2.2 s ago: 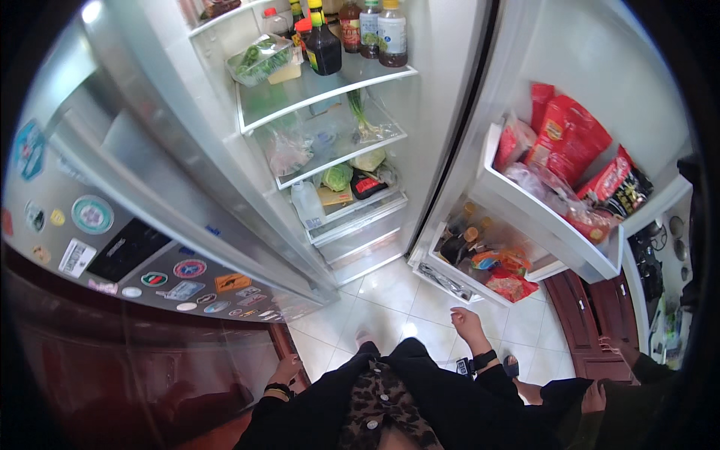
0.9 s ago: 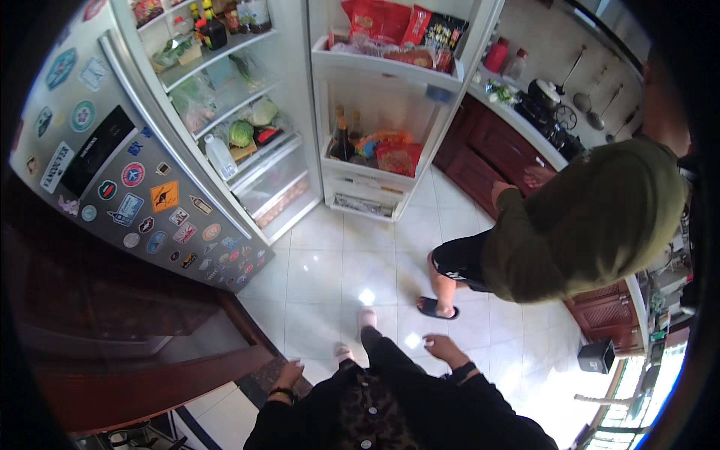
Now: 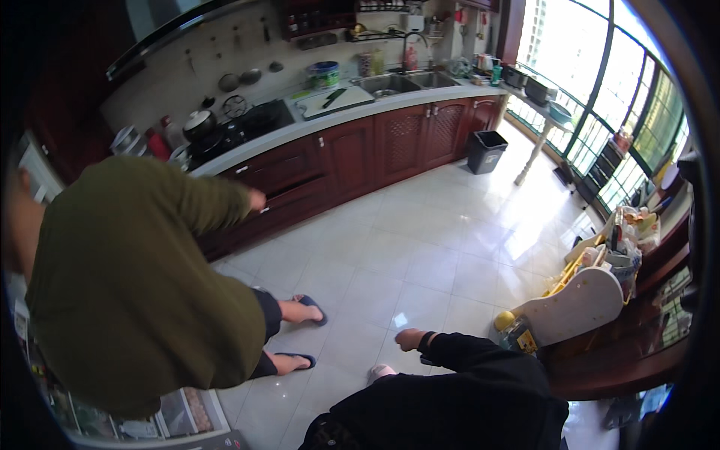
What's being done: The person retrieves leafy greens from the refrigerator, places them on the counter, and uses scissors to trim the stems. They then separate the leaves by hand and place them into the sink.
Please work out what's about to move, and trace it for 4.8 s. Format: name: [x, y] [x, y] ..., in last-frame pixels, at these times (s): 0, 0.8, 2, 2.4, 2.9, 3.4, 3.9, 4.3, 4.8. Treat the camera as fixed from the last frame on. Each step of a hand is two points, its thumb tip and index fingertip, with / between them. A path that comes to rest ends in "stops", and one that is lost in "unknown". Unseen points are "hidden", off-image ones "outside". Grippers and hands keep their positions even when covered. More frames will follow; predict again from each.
left hand: [319, 410]/[318, 411] [357, 432]/[354, 432] [440, 119]/[440, 119] [460, 98]/[461, 95] [452, 79]/[450, 76] [460, 73]/[456, 64] [455, 69]/[454, 69] [466, 70]/[464, 69] [452, 84]/[446, 83]
right hand: [403, 347]/[401, 345] [417, 310]/[412, 307] [497, 168]/[496, 167] [505, 137]/[503, 136] [469, 72]/[467, 62] [460, 61]/[458, 62] [463, 46]/[460, 46] [468, 51]/[465, 45] [466, 72]/[464, 72]

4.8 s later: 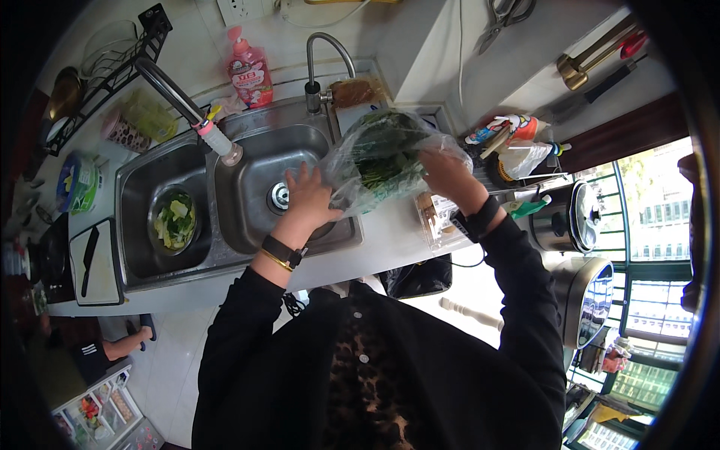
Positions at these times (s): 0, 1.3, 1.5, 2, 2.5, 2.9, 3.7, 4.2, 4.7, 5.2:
clear plastic bag: [388, 157] [382, 142] [382, 156] [390, 153] [404, 166] [404, 155] stops
bunch of leafy greens: [385, 152] [377, 150] [377, 157] [390, 133] [425, 100] [409, 144] [372, 193] [379, 185] [371, 188] [330, 188]
gray kitchen scissors: [504, 20] [504, 20] [504, 20] [504, 20] [504, 20] [504, 20] [504, 20] [504, 20] [505, 15] [528, 24]
clear plastic box of kiwis: [439, 218] [439, 218] [439, 218] [439, 218] [439, 218] [439, 218] [439, 218] [442, 194] [444, 208] [444, 208]
left hand: [339, 211]/[329, 191] [360, 186]/[361, 181] [357, 198]/[358, 197] [349, 193]/[347, 188] [361, 208]/[367, 193] [318, 206]/[318, 184] [341, 199]/[350, 207] [353, 208]/[364, 211] [339, 228]/[354, 215] [307, 236]/[321, 215]
right hand: [427, 166]/[422, 161] [404, 154]/[382, 137] [395, 169]/[369, 152] [427, 131]/[419, 104] [482, 92]/[466, 83] [417, 125]/[428, 101] [366, 223]/[345, 204] [424, 240]/[431, 208] [478, 47]/[491, 41] [500, 36]/[496, 33]

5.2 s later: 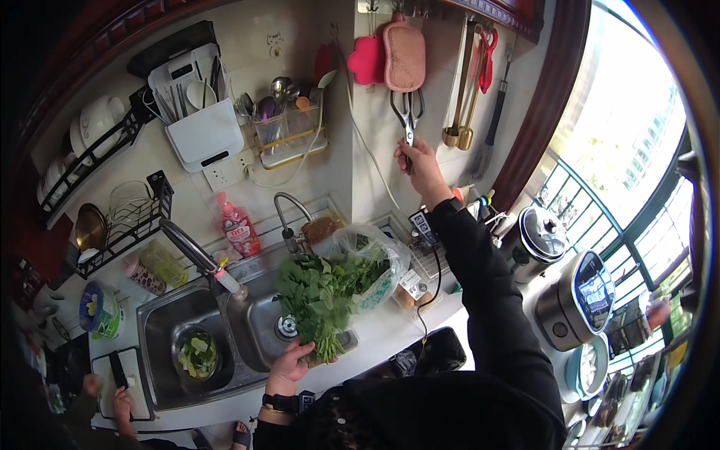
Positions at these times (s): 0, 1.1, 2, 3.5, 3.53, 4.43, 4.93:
bunch of leafy greens: [316, 301] [305, 293] [356, 296] [354, 303] [355, 303] [359, 309] [359, 309]
gray kitchen scissors: [408, 126] [385, 355] [411, 377] [380, 317] [384, 317] [390, 335] [392, 338]
left hand: [311, 343]/[319, 327] [313, 326]/[320, 311] [363, 319]/[361, 311] [360, 331]/[362, 322] [362, 331]/[363, 323] [357, 331]/[355, 330] [360, 327]/[359, 324]
right hand: [400, 143]/[398, 142] [439, 342]/[433, 340] [425, 388]/[418, 381] [378, 324]/[377, 309] [381, 322]/[381, 307] [380, 354]/[383, 343] [385, 354]/[385, 353]

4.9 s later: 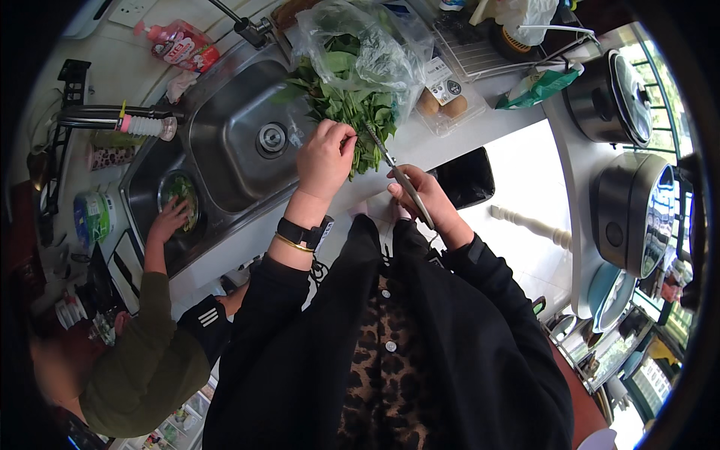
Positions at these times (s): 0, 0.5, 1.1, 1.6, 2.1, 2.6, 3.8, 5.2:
gray kitchen scissors: [394, 169] [398, 191] [391, 183] [390, 180] [396, 182] [390, 178] [475, 157] [436, 152]
left hand: [353, 139]/[352, 135] [366, 146]/[364, 137] [355, 139]/[350, 135] [354, 139]/[349, 133] [355, 139]/[349, 135] [356, 140]/[351, 135] [318, 138]/[319, 139] [295, 195]/[298, 186]
right hand: [387, 186]/[389, 180] [393, 212]/[398, 197] [398, 195]/[385, 197] [395, 191]/[385, 197] [403, 192]/[390, 197] [394, 190]/[383, 194] [464, 162]/[473, 152] [304, 193]/[297, 186]

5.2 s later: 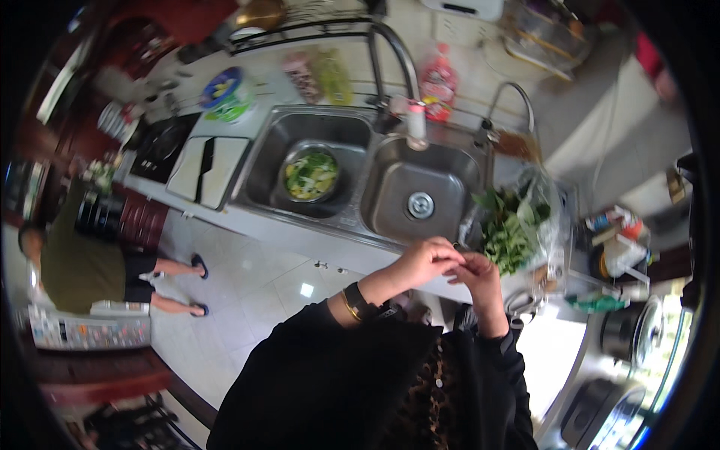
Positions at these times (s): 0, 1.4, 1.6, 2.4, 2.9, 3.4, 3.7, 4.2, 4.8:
left hand: [454, 263]/[461, 260] [203, 91]/[207, 90] [201, 96]/[201, 89] [464, 254]/[469, 242] [490, 250]/[496, 228] [459, 217]/[461, 215] [410, 210]/[430, 200] [401, 234]/[419, 216] [437, 176]/[442, 172]
right hand: [453, 266]/[452, 259] [388, 274]/[388, 272] [390, 269]/[392, 261] [530, 244]/[528, 231] [541, 251]/[541, 233] [530, 250]/[528, 236] [529, 290]/[528, 275] [536, 306]/[537, 293] [502, 269]/[511, 265]

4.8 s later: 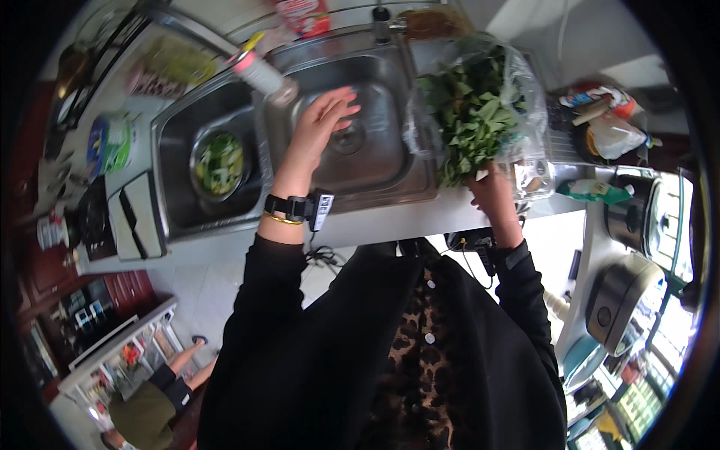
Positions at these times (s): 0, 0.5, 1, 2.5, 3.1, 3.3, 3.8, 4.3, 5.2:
bunch of leafy greens: [470, 121] [470, 121] [464, 122] [466, 121] [470, 119] [464, 119] [466, 122] [457, 128] [486, 223]
single leafy sprig: hidden hidden hidden hidden hidden [485, 143] [521, 129] [555, 129] [430, 219]
left hand: [341, 106]/[346, 95] [432, 170]/[438, 160] [451, 172]/[438, 151] [425, 160]/[431, 141] [447, 160]/[451, 138] [444, 161]/[448, 137] [451, 159]/[450, 131] [433, 178]/[434, 170] [432, 193]/[436, 166]
right hand: [469, 177]/[478, 168] [499, 153]/[489, 147] [498, 152]/[490, 146] [450, 169]/[449, 169] [525, 133]/[520, 116] [489, 174]/[493, 161] [554, 143]/[546, 132] [627, 120]/[609, 112] [492, 167]/[454, 160]

